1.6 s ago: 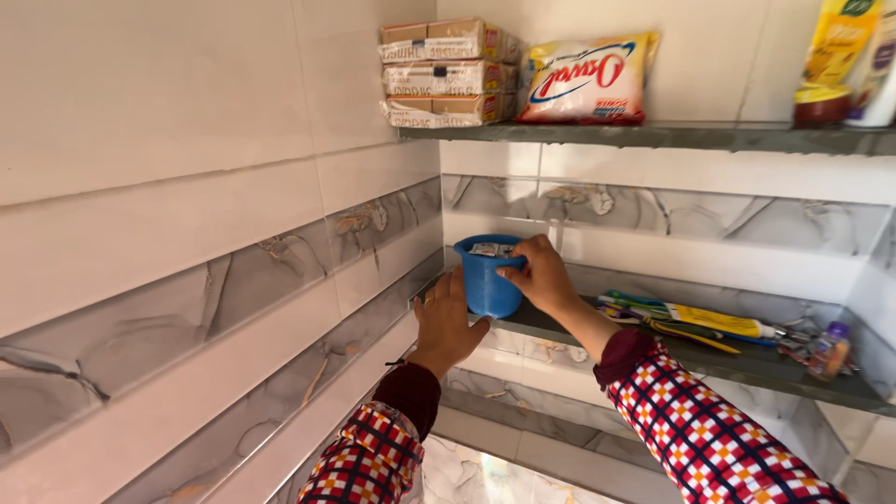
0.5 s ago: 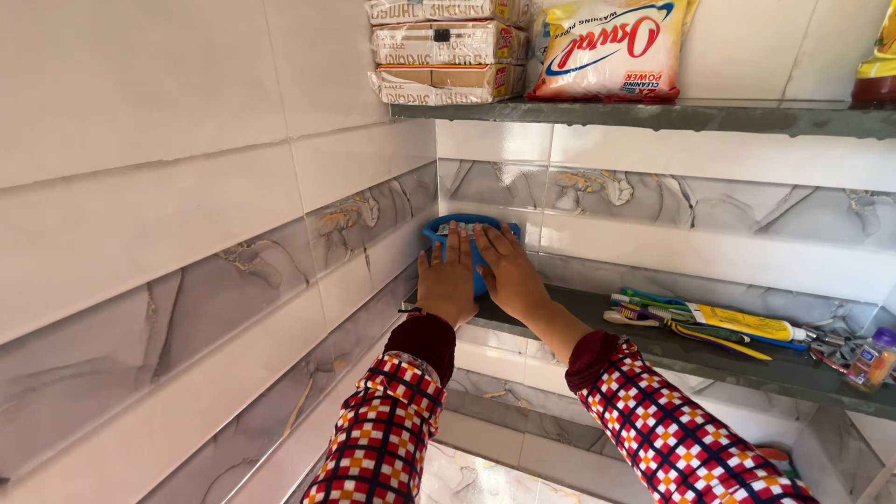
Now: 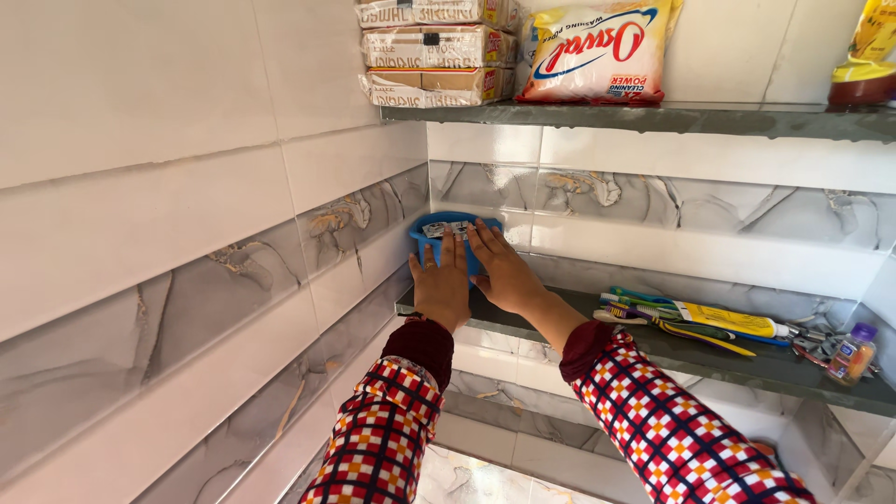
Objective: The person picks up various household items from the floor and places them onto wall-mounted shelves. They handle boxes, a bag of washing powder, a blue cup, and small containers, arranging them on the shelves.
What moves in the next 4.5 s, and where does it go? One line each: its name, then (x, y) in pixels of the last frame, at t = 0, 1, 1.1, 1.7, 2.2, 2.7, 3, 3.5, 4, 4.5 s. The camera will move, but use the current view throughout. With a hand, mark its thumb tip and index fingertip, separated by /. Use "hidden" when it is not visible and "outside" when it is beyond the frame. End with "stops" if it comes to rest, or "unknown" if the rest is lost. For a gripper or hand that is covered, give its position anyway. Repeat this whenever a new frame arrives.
left hand: (458, 301)/(454, 234) (447, 312)/(454, 244) (442, 323)/(454, 249) (420, 407)/(439, 315) outside/(436, 409) outside/(460, 484) outside/(468, 503) outside outside outside
right hand: (474, 281)/(469, 226) (472, 301)/(466, 240) (473, 300)/(466, 239) (442, 360)/(448, 289) (436, 474)/(447, 392) outside/(474, 472) outside/(486, 499) outside outside outside

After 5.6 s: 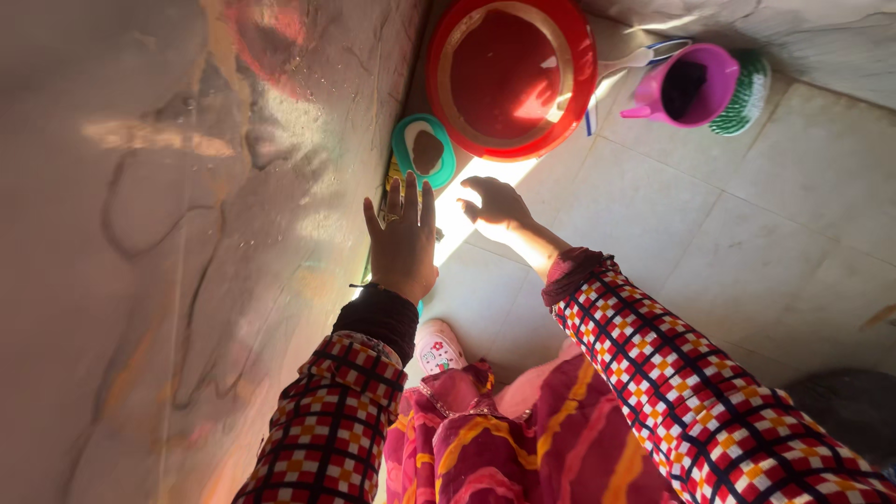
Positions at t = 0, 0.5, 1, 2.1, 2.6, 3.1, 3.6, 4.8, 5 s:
yellow soap multipack: (393, 174) (393, 174) (393, 174) (413, 154) (419, 164) (436, 191) (551, 149) hidden hidden
teal soap dish with white and brown soap pieces: (423, 150) (421, 145) (475, 190) (489, 194) (489, 194) (489, 194) (489, 194) hidden hidden
left hand: (430, 261)/(423, 183) (420, 252)/(411, 190) (422, 250)/(414, 190) (413, 203)/(388, 170) (417, 208)/(403, 191) (434, 204)/(416, 217) (572, 179)/(523, 157) unknown
right hand: (464, 200)/(466, 180) (449, 172)/(452, 167) (497, 212)/(499, 211) (413, 176)/(422, 179) (420, 190)/(435, 182) (458, 221)/(460, 201) (567, 203)/(555, 151) unknown

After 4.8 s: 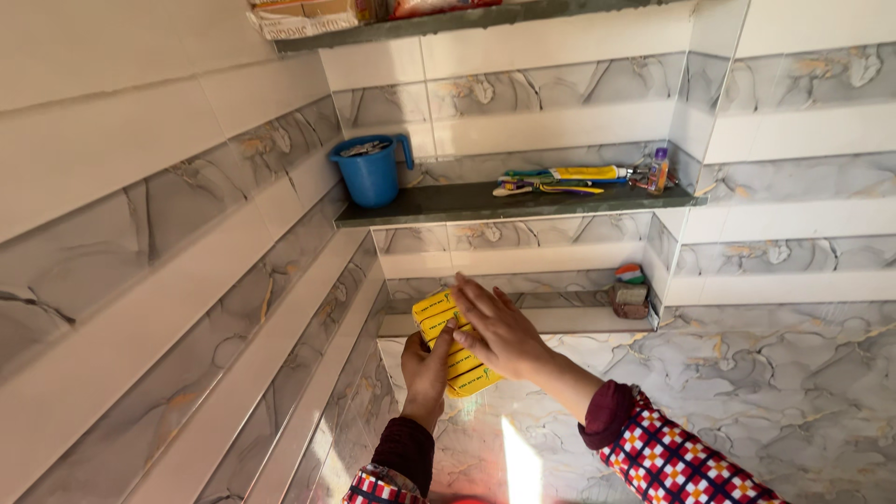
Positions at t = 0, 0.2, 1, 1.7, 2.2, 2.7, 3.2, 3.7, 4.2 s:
yellow soap multipack: (455, 344) (464, 311) (506, 232) (511, 182) (494, 137) (477, 121) (424, 18) outside outside
left hand: (449, 325)/(445, 329) (450, 294)/(443, 299) (513, 169)/(480, 176) (409, 170)/(400, 167) (514, 157)/(490, 104) (446, 145)/(404, 90) (418, 76)/outside outside outside
right hand: (462, 332)/(465, 290) (486, 286)/(492, 270) (505, 288)/(524, 206) (498, 248)/(546, 152) (462, 207)/(513, 131) (449, 177)/(504, 96) (414, 87)/outside outside outside

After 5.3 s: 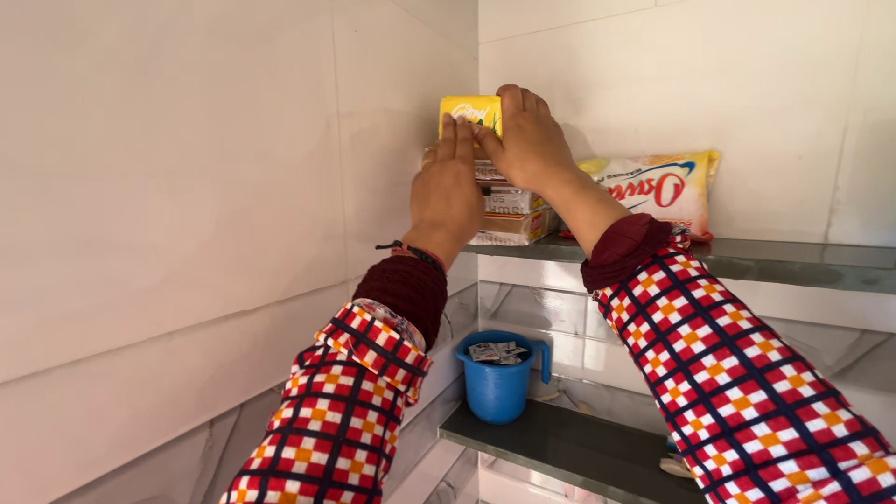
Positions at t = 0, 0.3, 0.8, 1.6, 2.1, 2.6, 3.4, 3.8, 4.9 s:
left hand: (464, 184)/(461, 119) (473, 199)/(469, 134) (467, 200)/(471, 134) (463, 181)/(476, 132) (466, 172)/(475, 129) (466, 184)/(459, 128) (492, 256)/(466, 191) (490, 265)/(466, 191) (657, 255)/(606, 219)
right hand: (481, 132)/(505, 95) (484, 127)/(503, 82) (490, 131)/(493, 100) (499, 126)/(502, 110) (500, 130)/(489, 126) (503, 135)/(492, 120) (501, 242)/(509, 173) (503, 248)/(506, 179) (659, 213)/(675, 210)

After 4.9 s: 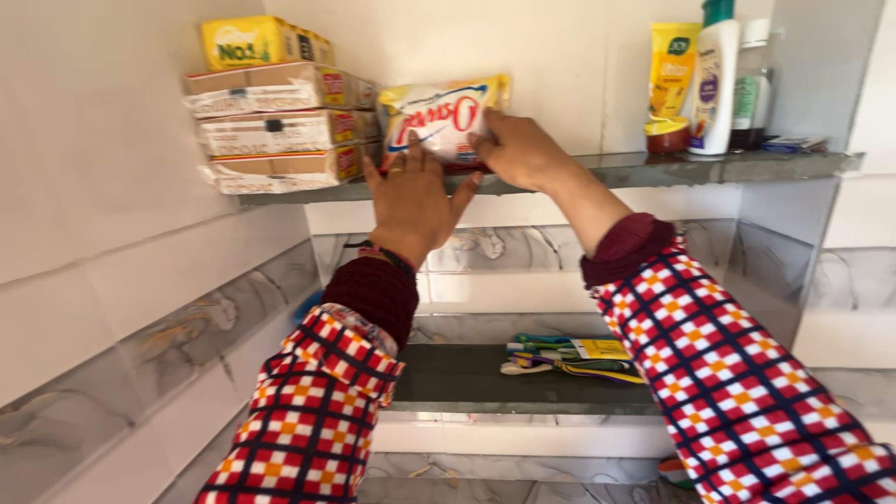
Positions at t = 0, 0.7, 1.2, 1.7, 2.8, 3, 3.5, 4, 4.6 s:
left hand: (474, 180)/(427, 150) (471, 213)/(419, 148) (478, 298)/(438, 225) (471, 444)/(427, 368) outside outside outside outside outside
right hand: (472, 138)/(488, 134) (453, 162)/(465, 128) (468, 256)/(465, 217) (463, 417)/(454, 372) outside outside outside outside outside

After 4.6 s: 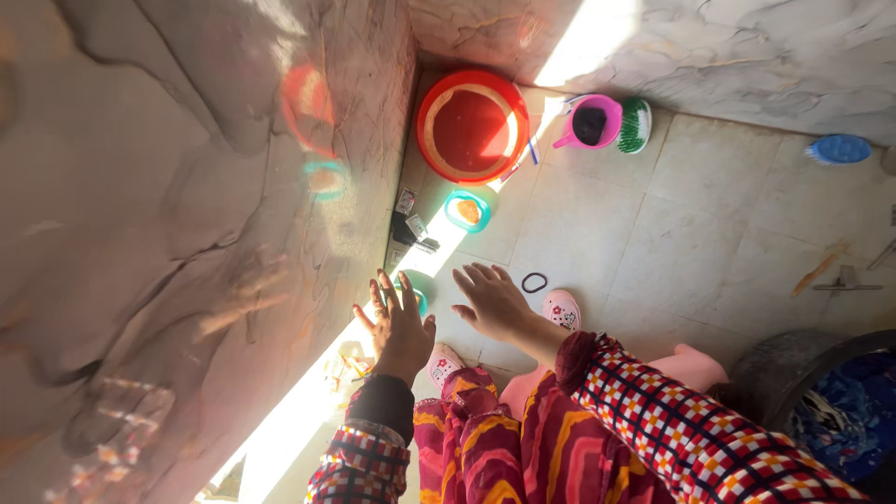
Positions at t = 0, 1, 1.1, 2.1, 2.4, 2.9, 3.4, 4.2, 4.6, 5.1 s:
teal soap dish with rectangular brown soap: (410, 298) (406, 306) (406, 307) (491, 239) (546, 187) outside hidden hidden hidden hidden
left hand: (432, 320)/(400, 274) (427, 343)/(414, 305) (428, 344)/(414, 306) (517, 303)/(491, 234) (578, 278)/(553, 163) (861, 149)/outside unknown
right hand: (455, 309)/(455, 274) (429, 308)/(429, 301) (430, 308)/(429, 303) (518, 259)/(514, 252) (578, 218)/(572, 211) (876, 42)/(855, 31) unknown

